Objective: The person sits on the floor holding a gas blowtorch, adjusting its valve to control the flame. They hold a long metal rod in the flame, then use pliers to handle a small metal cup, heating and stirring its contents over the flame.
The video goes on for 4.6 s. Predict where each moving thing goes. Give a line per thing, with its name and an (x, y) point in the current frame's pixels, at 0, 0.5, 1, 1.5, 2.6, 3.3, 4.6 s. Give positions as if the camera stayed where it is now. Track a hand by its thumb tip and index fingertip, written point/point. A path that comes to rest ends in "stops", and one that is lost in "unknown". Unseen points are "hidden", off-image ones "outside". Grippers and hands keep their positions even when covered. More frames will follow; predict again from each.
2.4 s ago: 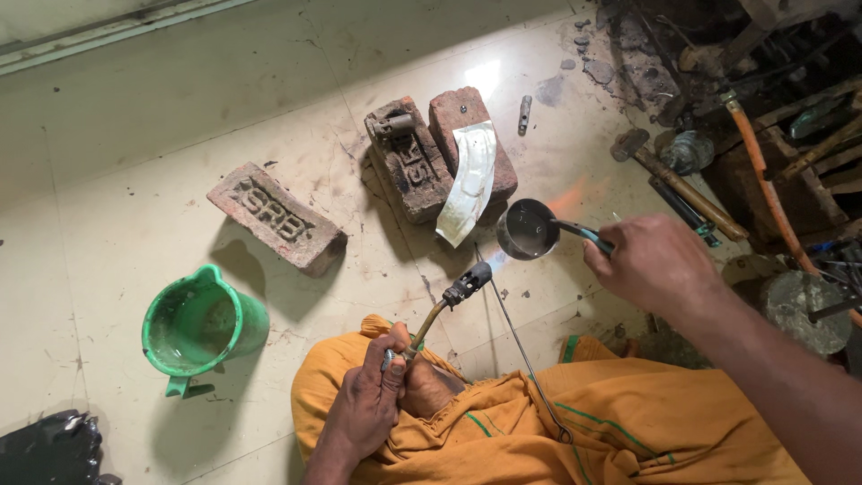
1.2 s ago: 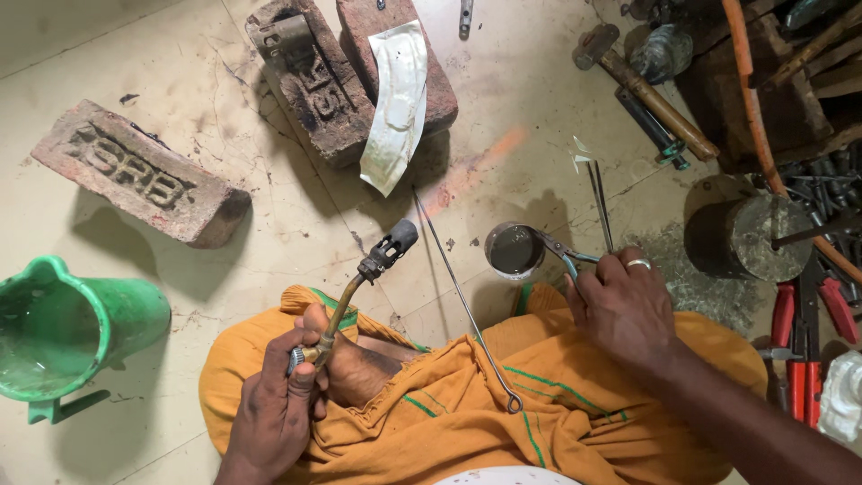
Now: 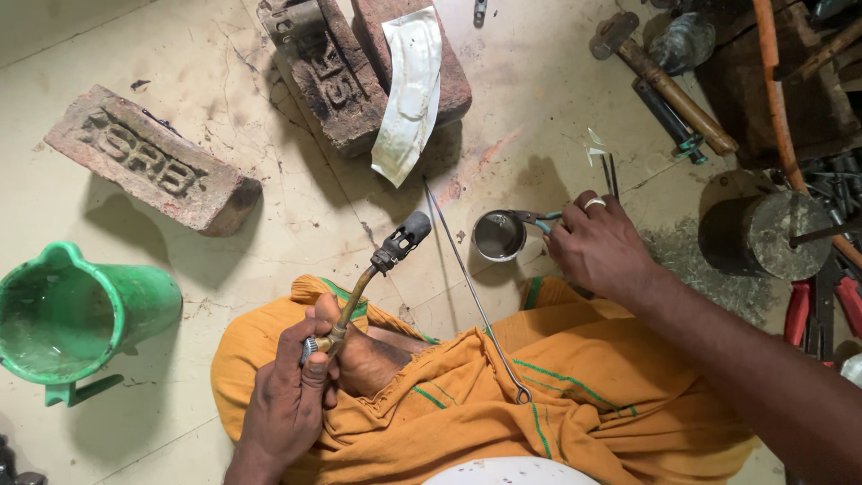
brass gas blowtorch: (353, 299) (355, 298) (347, 298) (356, 295) (366, 298) (317, 291) (296, 319)
blue-handled pliers: (541, 221) (551, 207) (571, 235) (557, 232) stops
metal tweezers: (610, 176) (610, 176) (610, 176) (614, 183) (521, 235) (535, 251) (523, 241)
left hand: (323, 352)/(326, 329) (325, 351)/(326, 329) (316, 351)/(320, 328) (327, 349)/(329, 328) (343, 343)/(342, 321) (296, 366)/(288, 338) (271, 390)/(267, 358)
right hand: (551, 243)/(567, 238) (568, 231)/(576, 220) (579, 256)/(590, 242) (618, 200)/(623, 185) (557, 245)/(553, 242) (551, 254)/(552, 257) (550, 249)/(548, 249)

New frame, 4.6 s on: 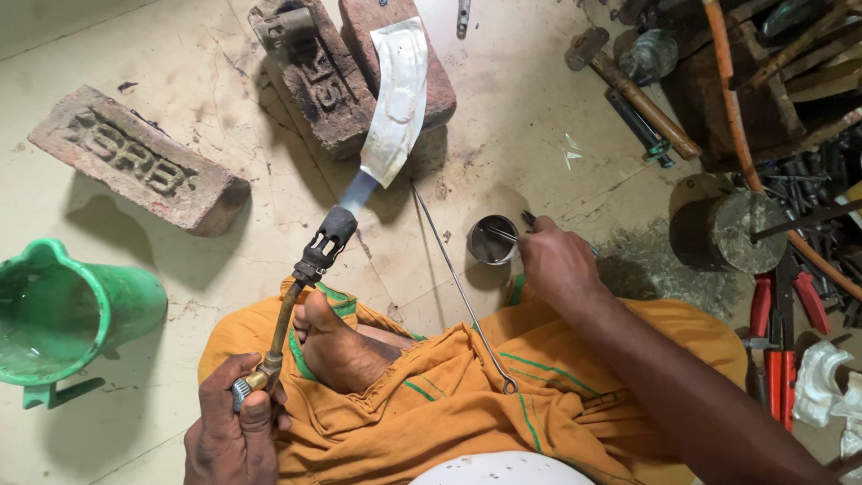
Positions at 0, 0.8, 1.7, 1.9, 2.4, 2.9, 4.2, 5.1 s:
metal tweezers: (506, 236) (518, 249) (505, 254) (500, 242) (501, 237) (502, 236) (515, 237) (513, 257)
right hand: (532, 251)/(529, 251) (537, 265)/(536, 263) (529, 275)/(529, 272) (523, 260)/(522, 258) (518, 244)/(525, 239) (526, 249)/(523, 249) (537, 252)/(532, 244) (534, 271)/(535, 269)

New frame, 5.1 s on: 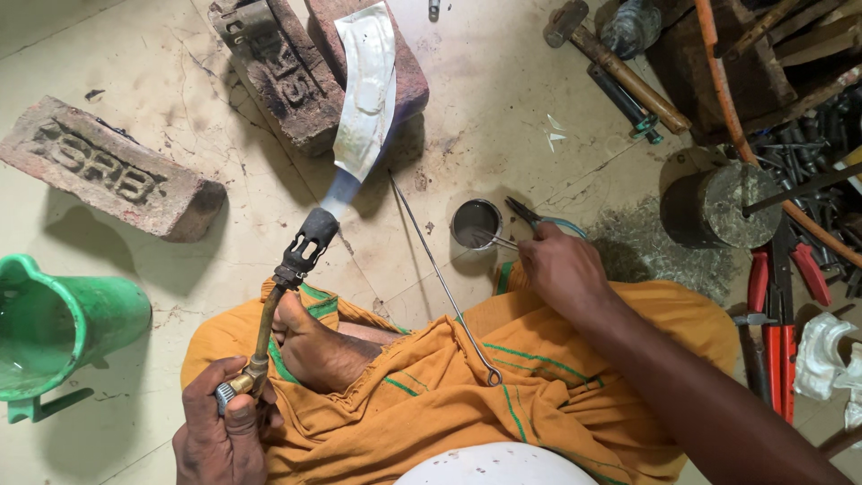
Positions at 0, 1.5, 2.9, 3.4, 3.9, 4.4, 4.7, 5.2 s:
brass gas blowtorch: (265, 323) (261, 324) (310, 299) (305, 307) stops
metal tweezers: (504, 242) (494, 221) (524, 216) (547, 181) (532, 187) (530, 222) (525, 221) (513, 217)
left hand: (243, 398)/(236, 365) (239, 398)/(231, 366) (301, 347)/(286, 317) (495, 317)/(480, 277) (498, 272)/(489, 236) (493, 315)/(487, 278) (406, 358)/(405, 335) (413, 351)/(411, 331)
right hand: (526, 256)/(527, 254) (516, 240)/(513, 236) (544, 236)/(545, 228) (564, 215)/(565, 205) (548, 220)/(553, 208) (556, 246)/(557, 229) (545, 240)/(547, 223) (537, 237)/(532, 225)

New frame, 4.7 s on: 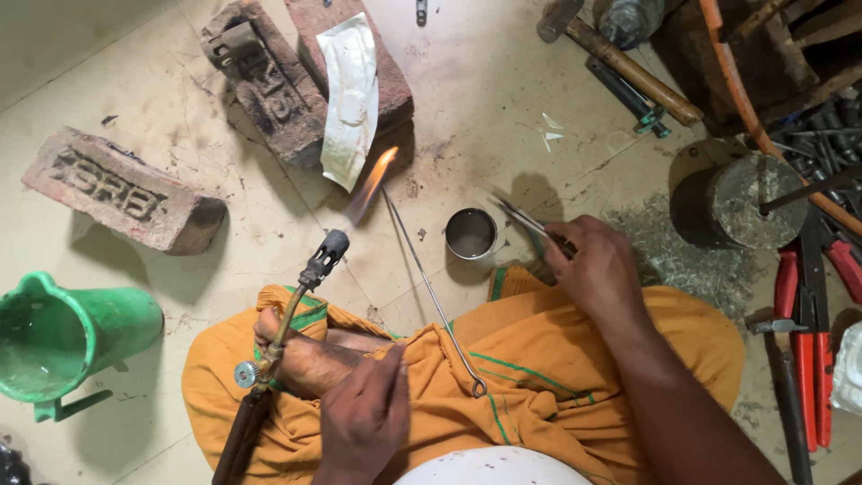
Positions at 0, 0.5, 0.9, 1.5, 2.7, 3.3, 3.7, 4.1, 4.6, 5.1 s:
small metal cup: (470, 234) (473, 232) (470, 232) (477, 239) (469, 232) (468, 242) (476, 251) stops
metal tweezers: (529, 222) (518, 218) (522, 220) (535, 226) (511, 233) (526, 231) (538, 248) (540, 259) (498, 282) (506, 262)
left hand: (403, 364)/(401, 342) (412, 357)/(409, 338) (417, 355)/(414, 333) (418, 354)/(414, 334) (408, 369)/(404, 347) (421, 366)/(416, 341) (414, 369)/(410, 345) (400, 365)/(398, 344) (385, 371)/(382, 349) (441, 328)/(429, 296)
right hand: (550, 241)/(553, 224) (543, 238)/(538, 226) (547, 247)/(538, 228) (557, 242)/(557, 230) (539, 271)/(531, 250) (553, 255)/(552, 242) (562, 260)/(563, 249) (573, 284)/(574, 269) (518, 307)/(512, 294) (533, 290)/(531, 274)

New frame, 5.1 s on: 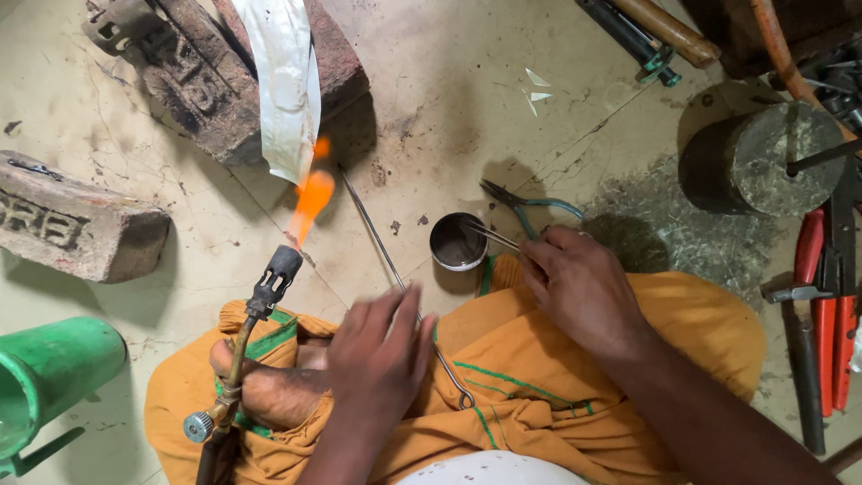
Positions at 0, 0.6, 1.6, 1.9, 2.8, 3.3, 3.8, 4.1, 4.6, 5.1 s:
small metal cup: (458, 242) (471, 246) (481, 243) (486, 243) (490, 242) (494, 242) (495, 240) (475, 233) stops
metal tweezers: (497, 238) (512, 240) (527, 246) (526, 252) (525, 258) (512, 269) (516, 267) (548, 260) (526, 179) (397, 128)
left hand: (430, 320)/(413, 288) (468, 286)/(444, 206) (481, 300)/(456, 212) (477, 296)/(471, 212) (495, 295)/(475, 214) (494, 306)/(480, 216) (489, 326)/(478, 215) (468, 398)/(434, 308) (410, 391)/(369, 359) (414, 388)/(390, 354)
right hand: (528, 268)/(525, 250) (533, 277)/(531, 253) (553, 287)/(552, 266) (554, 291)/(550, 269) (556, 297)/(554, 280) (547, 309)/(545, 298) (544, 305)/(548, 295) (587, 284)/(584, 268) (581, 196)/(578, 183) (451, 146)/(446, 128)

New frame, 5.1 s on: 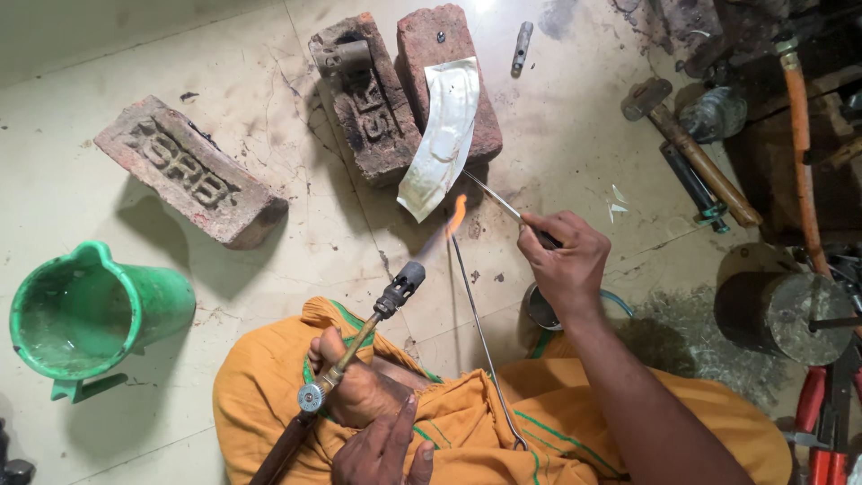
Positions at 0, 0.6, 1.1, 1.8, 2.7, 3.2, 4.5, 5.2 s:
brass gas blowtorch: (356, 344) (356, 344) (356, 344) (356, 336) (435, 275) (430, 281) (424, 290) (419, 286)
metal tweezers: (502, 203) (485, 214) (484, 212) (620, 213) (611, 237) stops
long metal rod with looped end: (482, 339) (482, 339) (482, 339) (482, 339) (482, 339) (482, 339) (473, 287) (515, 234)
left hand: (427, 439)/(412, 398) (428, 443)/(411, 402) (428, 444)/(413, 400) (330, 400)/(304, 378) (402, 327)/(399, 331) (407, 348)/(399, 339) (401, 356)/(383, 332) (392, 356)/(370, 325)
right hand: (528, 230)/(528, 215) (511, 240)/(510, 224) (508, 242)/(510, 226) (624, 236)/(631, 225) (399, 283)/(417, 281) (406, 295)/(410, 275) (483, 330)/(489, 300) (582, 298)/(569, 270)

